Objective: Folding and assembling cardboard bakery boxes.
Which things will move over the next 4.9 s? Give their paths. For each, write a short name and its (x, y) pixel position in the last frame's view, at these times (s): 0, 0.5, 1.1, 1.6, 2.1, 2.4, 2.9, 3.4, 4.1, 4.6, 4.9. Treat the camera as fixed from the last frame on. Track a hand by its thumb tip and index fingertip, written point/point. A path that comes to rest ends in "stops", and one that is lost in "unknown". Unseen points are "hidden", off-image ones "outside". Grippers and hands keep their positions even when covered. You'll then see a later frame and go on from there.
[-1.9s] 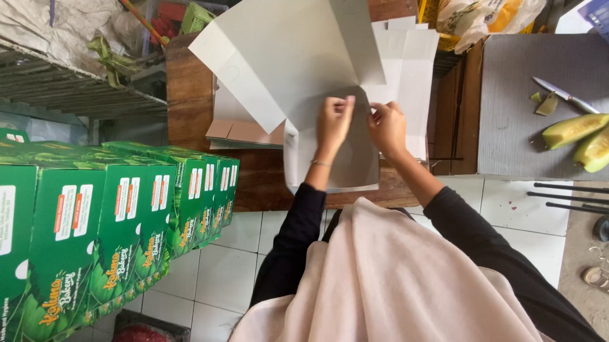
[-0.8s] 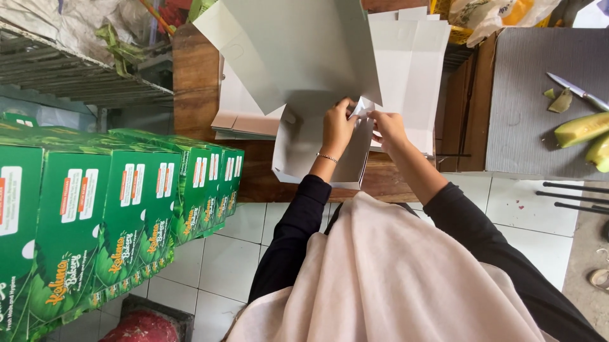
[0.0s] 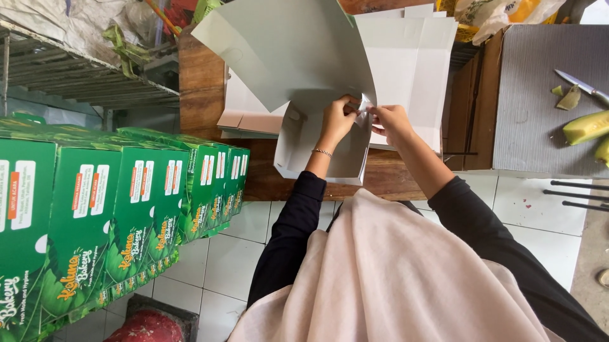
green Kaluna Bakery cardboard box: (312, 88) (316, 90) (336, 86) (335, 87) (357, 83) (353, 88) (352, 98) (366, 98) (364, 100) (336, 100) (330, 93)
left hand: (355, 110)/(358, 102) (361, 110)/(361, 102) (356, 112)/(358, 104) (269, 51)/(225, 32) (267, 64)/(255, 55) (282, 69)/(281, 55) (288, 75)/(286, 73) (312, 87)/(308, 86) (312, 105)/(302, 98) (270, 81)/(261, 79) (295, 77)/(279, 81)
right hand: (369, 106)/(367, 114) (370, 110)/(369, 112) (372, 117)/(379, 115) (381, 112)/(388, 113) (400, 101)/(407, 100) (407, 57)/(428, 45) (342, 51)/(342, 44) (325, 90)/(331, 85) (324, 91)/(320, 85) (391, 91)/(412, 80) (381, 74)/(382, 65)

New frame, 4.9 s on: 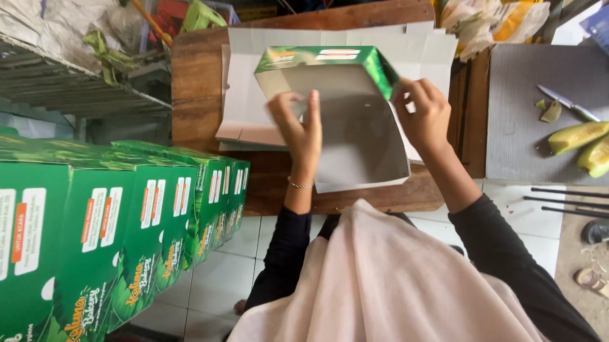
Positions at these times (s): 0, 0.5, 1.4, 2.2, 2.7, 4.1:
green Kaluna Bakery cardboard box: (347, 109) (340, 104) (346, 102) (345, 107) (349, 106) (361, 106)
left hand: (315, 94)/(299, 98) (353, 88)/(347, 85) (369, 100)/(363, 102) (370, 102)/(369, 90) (380, 93)/(383, 84) (303, 106)/(301, 97)
right hand: (399, 91)/(401, 84) (394, 97)/(393, 86) (402, 102)/(396, 92) (405, 102)/(403, 92) (399, 94)/(415, 87) (403, 101)/(399, 99)

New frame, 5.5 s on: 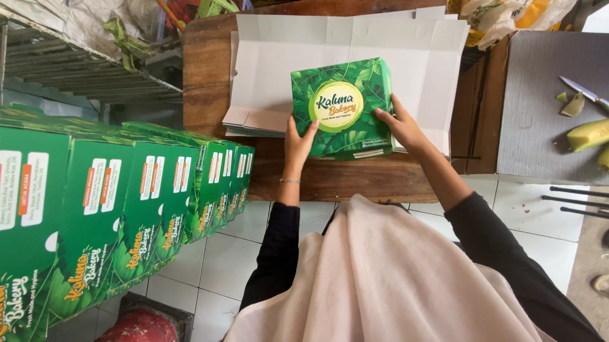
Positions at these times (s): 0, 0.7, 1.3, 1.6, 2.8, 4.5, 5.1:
green Kaluna Bakery cardboard box: (341, 108) (337, 104) (337, 102) (340, 108) (340, 100) outside outside
left hand: (316, 121)/(297, 109) (309, 122)/(292, 113) (313, 119)/(295, 111) (318, 123)/(297, 115) (310, 126)/(295, 116) outside outside
right hand: (378, 110)/(393, 95) (360, 114)/(388, 88) (372, 102)/(378, 93) (374, 108)/(379, 99) (376, 109)/(381, 98) unknown

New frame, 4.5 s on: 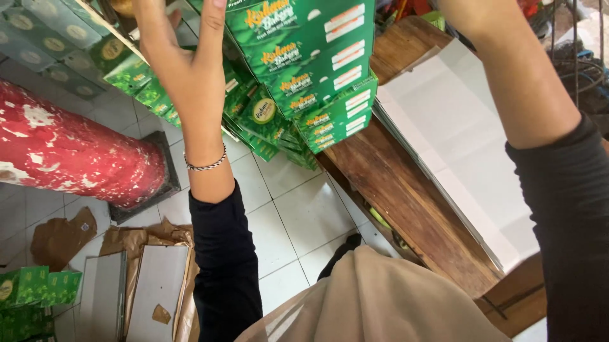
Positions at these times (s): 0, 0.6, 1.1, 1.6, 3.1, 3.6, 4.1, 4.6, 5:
green Kaluna Bakery cardboard box: (285, 5) outside (272, 17) (272, 17) hidden hidden hidden hidden hidden
white and green cardboard box blank: (466, 152) (466, 152) (466, 152) (466, 152) (583, 178) (595, 181) (593, 178) (600, 172) outside
left hand: outside (221, 9)/outside (289, 158)/(288, 144) (427, 204)/(437, 200) (496, 209)/(474, 191) (479, 186)/(471, 169) (454, 203)/(446, 193) (463, 215)/(461, 191) (477, 212)/(474, 196)

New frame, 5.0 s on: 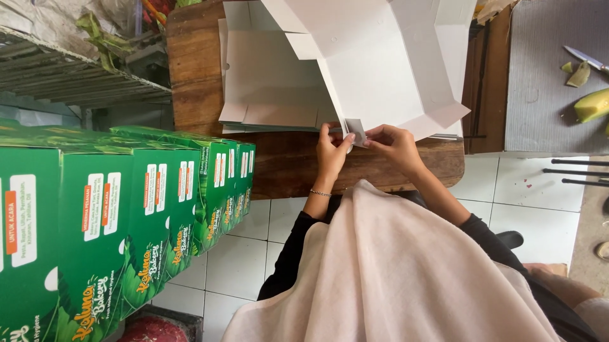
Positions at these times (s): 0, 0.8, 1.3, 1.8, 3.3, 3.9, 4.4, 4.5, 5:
white and green cardboard box blank: (366, 46) (380, 48) (396, 52) (392, 57) (354, 56) (348, 59) (323, 64) (320, 65) (332, 69)
left hand: (353, 134)/(340, 124) (352, 129)/(339, 119) (358, 138)/(343, 124) (349, 133)/(340, 125) (374, 134)/(368, 135) (376, 141)/(377, 123) (380, 144)/(369, 126) (381, 145)/(371, 128) (376, 130)/(380, 126)
right hand: (367, 142)/(367, 135) (363, 133)/(359, 127) (358, 135)/(353, 132) (360, 136)/(352, 131) (397, 131)/(395, 137) (388, 125)/(384, 132) (384, 123)/(383, 132) (385, 123)/(384, 131) (397, 120)/(402, 127)

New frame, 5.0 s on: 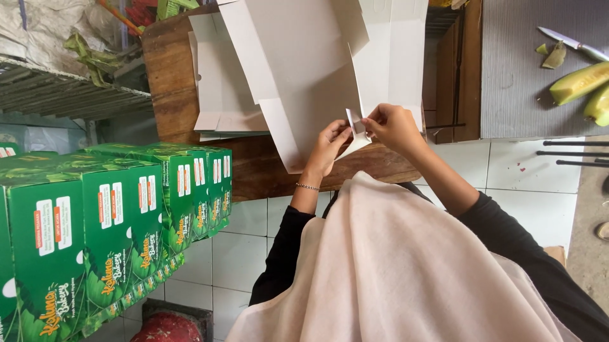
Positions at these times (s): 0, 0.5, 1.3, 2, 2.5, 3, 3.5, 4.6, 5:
white and green cardboard box blank: (303, 71) (313, 73) (321, 78) (339, 73) (322, 77) (345, 81) (338, 86) (304, 87) (295, 90)
left hand: (347, 130)/(351, 124) (364, 141)/(369, 131) (301, 130)/(295, 124) (305, 133)/(303, 129) (294, 120)/(289, 118) (300, 119)/(296, 115) (310, 119)/(298, 117) (283, 127)/(265, 128) (300, 124)/(294, 123)
right hand: (363, 120)/(369, 125) (371, 140)/(381, 125) (362, 133)/(359, 105) (288, 78)/(295, 71) (303, 109)/(295, 96) (312, 116)/(308, 109) (303, 114)/(300, 107) (351, 81)/(372, 51) (351, 91)/(353, 76)

